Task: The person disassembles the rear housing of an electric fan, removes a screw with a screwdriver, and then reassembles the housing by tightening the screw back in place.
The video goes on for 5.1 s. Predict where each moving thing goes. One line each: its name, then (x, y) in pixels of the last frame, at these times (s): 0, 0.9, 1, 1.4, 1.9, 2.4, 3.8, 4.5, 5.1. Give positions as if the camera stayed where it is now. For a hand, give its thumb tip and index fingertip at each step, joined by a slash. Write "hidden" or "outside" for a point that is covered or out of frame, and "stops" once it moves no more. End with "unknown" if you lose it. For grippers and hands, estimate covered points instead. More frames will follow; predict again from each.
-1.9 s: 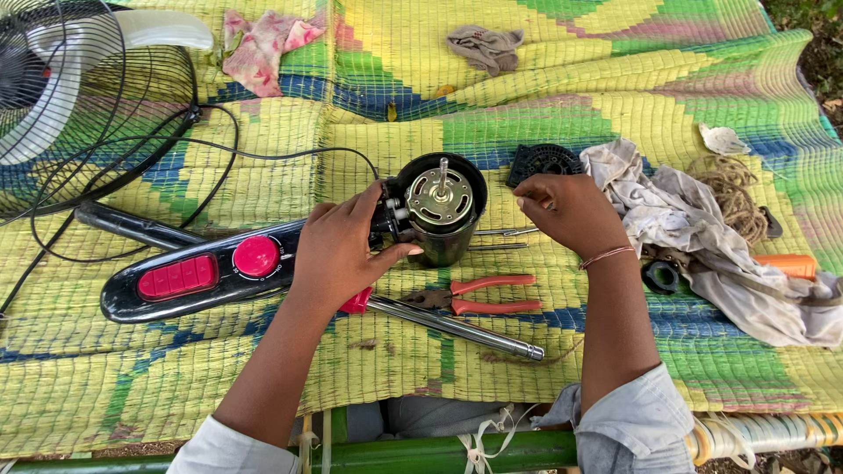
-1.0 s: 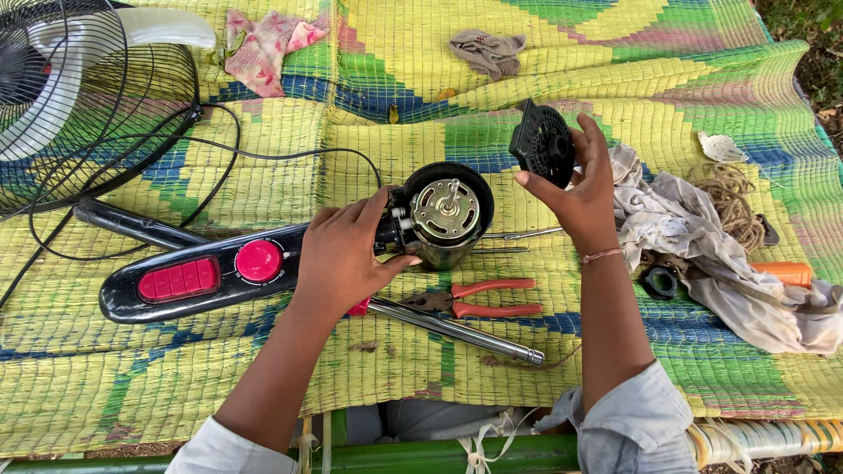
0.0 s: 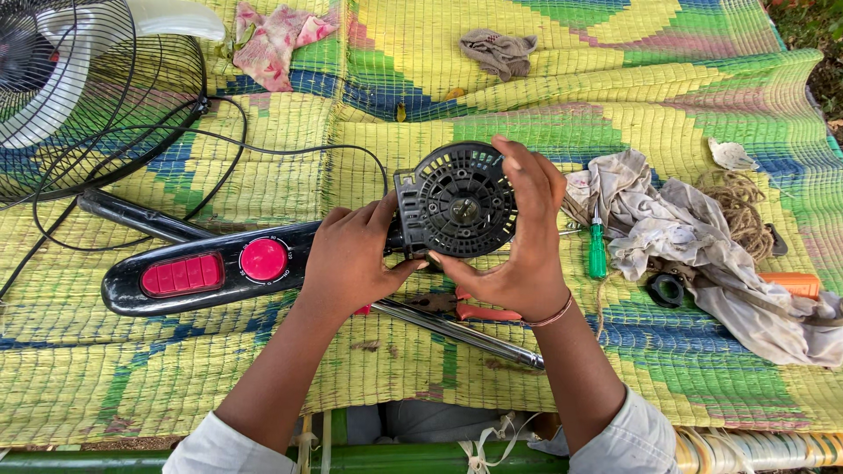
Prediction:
round black vented motor cover: (460, 201) (457, 205) (455, 205) (454, 209) (451, 212) (451, 216) (447, 217) (451, 218) (453, 234)
left hand: (420, 266)/(394, 191) (424, 262)/(393, 182) (424, 262)/(395, 185) (424, 262)/(395, 182) (420, 266)/(401, 187) (421, 271)/(403, 188) (425, 284)/(405, 178) (426, 275)/(403, 189) (425, 291)/(401, 210)
right hand: (433, 252)/(504, 159) (436, 263)/(492, 141) (436, 263)/(492, 140) (442, 268)/(487, 144) (443, 271)/(471, 157) (441, 273)/(466, 162) (445, 285)/(462, 160) (456, 279)/(471, 159) (480, 268)/(473, 176)

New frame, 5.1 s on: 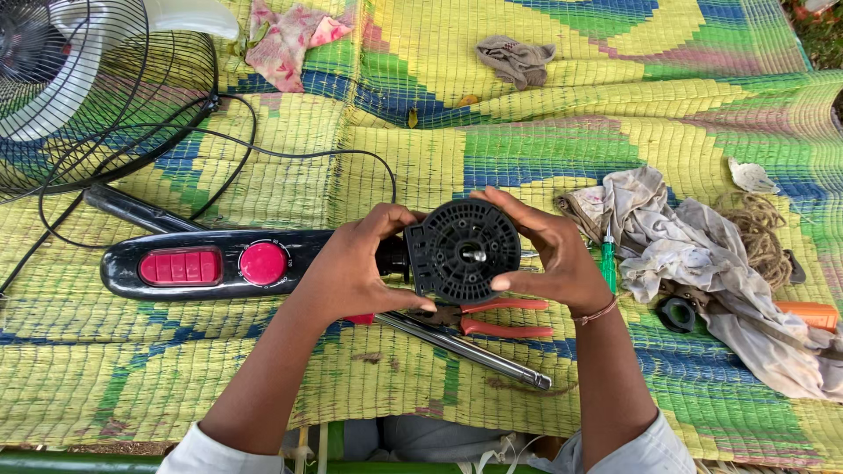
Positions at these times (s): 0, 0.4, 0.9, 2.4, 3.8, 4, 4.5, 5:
black fan body with red buttons and motor: (295, 261) (300, 262) (301, 254) (314, 243) (310, 241) (315, 229) (339, 248) (326, 246)
round black vented motor cover: (465, 252) (475, 287) (475, 285) (491, 238) (478, 230) (488, 228) (503, 238) (481, 225)
left hand: (433, 306)/(411, 222) (426, 340)/(422, 247) (429, 338)/(426, 241) (447, 280)/(418, 214) (429, 269)/(420, 191) (442, 269)/(415, 183) (455, 282)/(416, 185) (454, 269)/(401, 179)
right hand: (491, 287)/(488, 192) (491, 281)/(481, 235) (487, 275)/(479, 236) (507, 202)/(496, 186) (492, 197)/(490, 173) (496, 199)/(492, 174) (508, 204)/(504, 180) (453, 272)/(463, 183)

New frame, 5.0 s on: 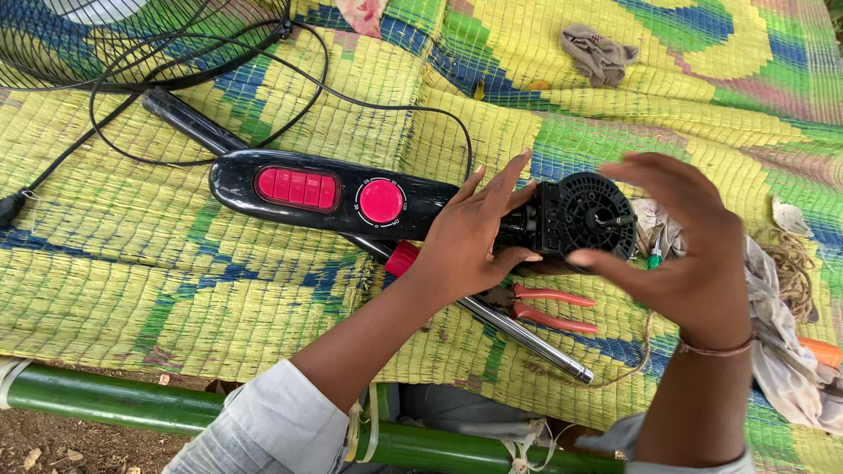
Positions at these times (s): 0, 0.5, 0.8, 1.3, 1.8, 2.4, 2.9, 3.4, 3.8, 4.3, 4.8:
black fan body with red buttons and motor: (414, 208) (417, 209) (414, 210) (414, 208) (399, 211) (393, 220) (395, 218) (392, 226) (394, 230) (397, 232) (413, 217)
round black vented motor cover: (590, 219) (572, 220) (560, 222) (551, 230) (574, 241) (563, 247) (562, 265) (548, 287) (553, 285) (548, 295) (550, 285)
left hand: (538, 258)/(520, 154) (528, 249)/(523, 162) (516, 247)/(508, 151) (509, 293)/(520, 195) (515, 275)/(514, 194) (508, 283)/(499, 213) (529, 248)/(515, 229) (516, 271)/(509, 244) (522, 270)/(510, 241) (566, 272)/(555, 237) (569, 246)/(567, 231)
right hand: (570, 260)/(608, 171) (540, 266)/(549, 183) (539, 271)/(541, 191) (531, 277)/(536, 193) (661, 210)/(637, 182) (588, 232)/(570, 203) (582, 264)/(555, 210) (562, 296)/(537, 232) (593, 279)/(548, 223) (579, 294)/(546, 231) (584, 312)/(552, 231)

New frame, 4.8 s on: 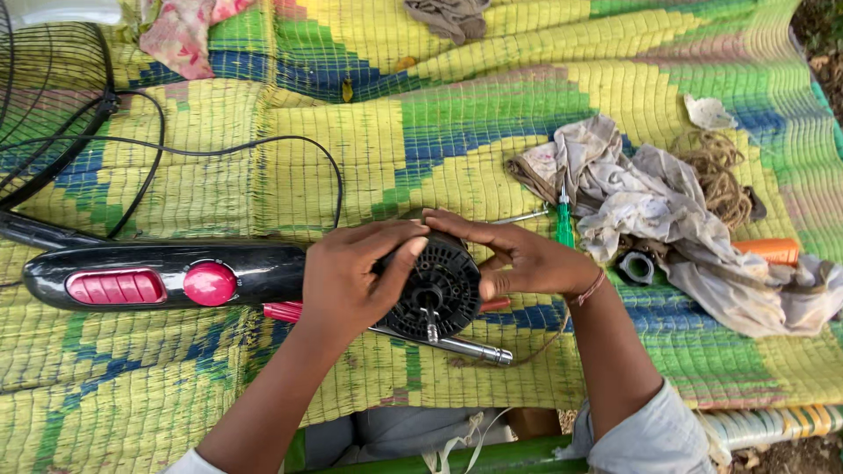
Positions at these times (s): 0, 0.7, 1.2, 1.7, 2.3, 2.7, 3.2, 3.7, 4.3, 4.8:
black fan body with red buttons and motor: (248, 275) (242, 283) (236, 287) (242, 283) (244, 283) (244, 283) (242, 285) (235, 278) (227, 272) (228, 269)
round black vented motor cover: (427, 287) (423, 274) (416, 280) (420, 278) (421, 276) (421, 278) (421, 278) (409, 229) (402, 214) (400, 210)
green-handled screwdriver: (564, 212) (564, 212) (564, 212) (564, 212) (564, 212) (564, 212) (564, 212) (564, 212) (557, 221) (646, 167)
left hand: (422, 246)/(423, 228) (409, 225)/(409, 221) (403, 229)/(404, 223) (401, 228)/(400, 222) (396, 225)/(398, 223) (398, 226)/(397, 227) (398, 228)/(397, 226) (423, 285)/(366, 195) (411, 271)/(361, 184) (411, 267)/(360, 181)
right hand: (466, 304)/(428, 225) (444, 312)/(422, 213) (470, 314)/(425, 212) (425, 331)/(430, 210) (427, 333)/(426, 219) (427, 331)/(425, 218) (427, 331)/(425, 218) (431, 287)/(450, 198) (549, 232)/(569, 204) (653, 169)/(683, 157)

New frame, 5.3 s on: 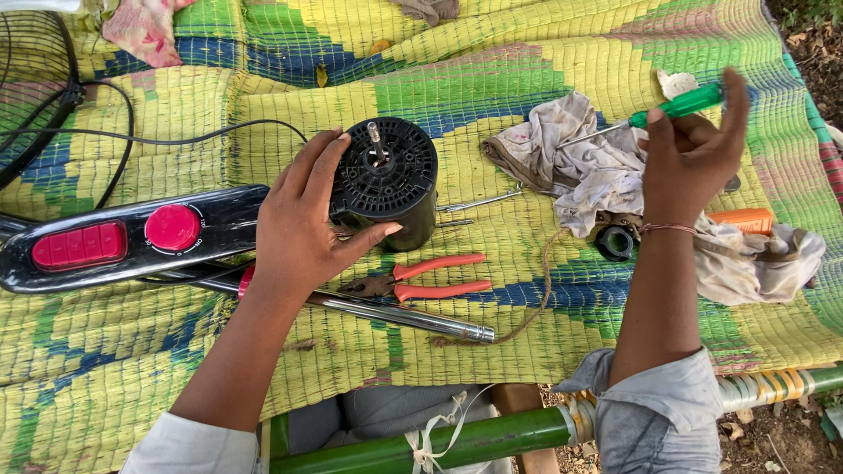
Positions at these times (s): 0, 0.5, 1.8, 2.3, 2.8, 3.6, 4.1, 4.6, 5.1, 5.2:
black fan body with red buttons and motor: (213, 224) (221, 217) (218, 221) (222, 221) (234, 242) (228, 241) stops
round black vented motor cover: (383, 169) (384, 164) (383, 168) (390, 172) (402, 214) stops
green-handled screwdriver: (645, 117) (632, 130) (630, 142) stops
left hand: (395, 226)/(345, 137) (396, 222)/(346, 135) (396, 226)/(346, 137) (401, 232)/(353, 139) (404, 266)/(372, 156) (402, 269)/(369, 155) stops
right hand: (656, 117)/(722, 79) (620, 128)/(694, 96) (537, 184)/(535, 172) (559, 163)/(555, 158) (541, 190)/(534, 173) (532, 184)/(530, 172) (539, 194)/(531, 180) (530, 198)/(537, 189) stops

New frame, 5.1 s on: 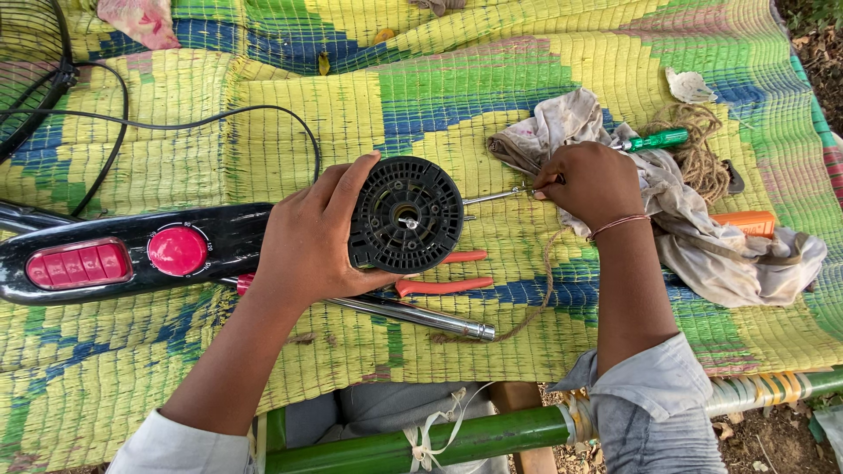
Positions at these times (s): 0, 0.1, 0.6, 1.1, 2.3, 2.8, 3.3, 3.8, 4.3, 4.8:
black fan body with red buttons and motor: (221, 242) (221, 242) (222, 243) (217, 247) (227, 230) (224, 240) (218, 237) (224, 234) (222, 233) (220, 186)
round black vented motor cover: (406, 215) (405, 215) (407, 215) (403, 216) (409, 228) (412, 222) (405, 224) (408, 235) (408, 240) (406, 170)
small metal screw: hidden (530, 191) (529, 192) (527, 185) (472, 181) (473, 170) hidden hidden hidden hidden
left hand: (405, 273)/(373, 156) (406, 275)/(374, 156) (407, 276)/(373, 156) (406, 278)/(371, 157) (413, 291)/(376, 173) (418, 278)/(359, 192) (393, 283)/(379, 173) (382, 290)/(398, 192) (363, 287)/(408, 198) (360, 213)/(402, 198)
right hand: (538, 194)/(541, 185) (538, 193)/(541, 185) (541, 195)/(535, 190) (534, 191)/(530, 180) (476, 185)/(479, 170) (477, 174)/(481, 163) (505, 222)/(506, 219) stops

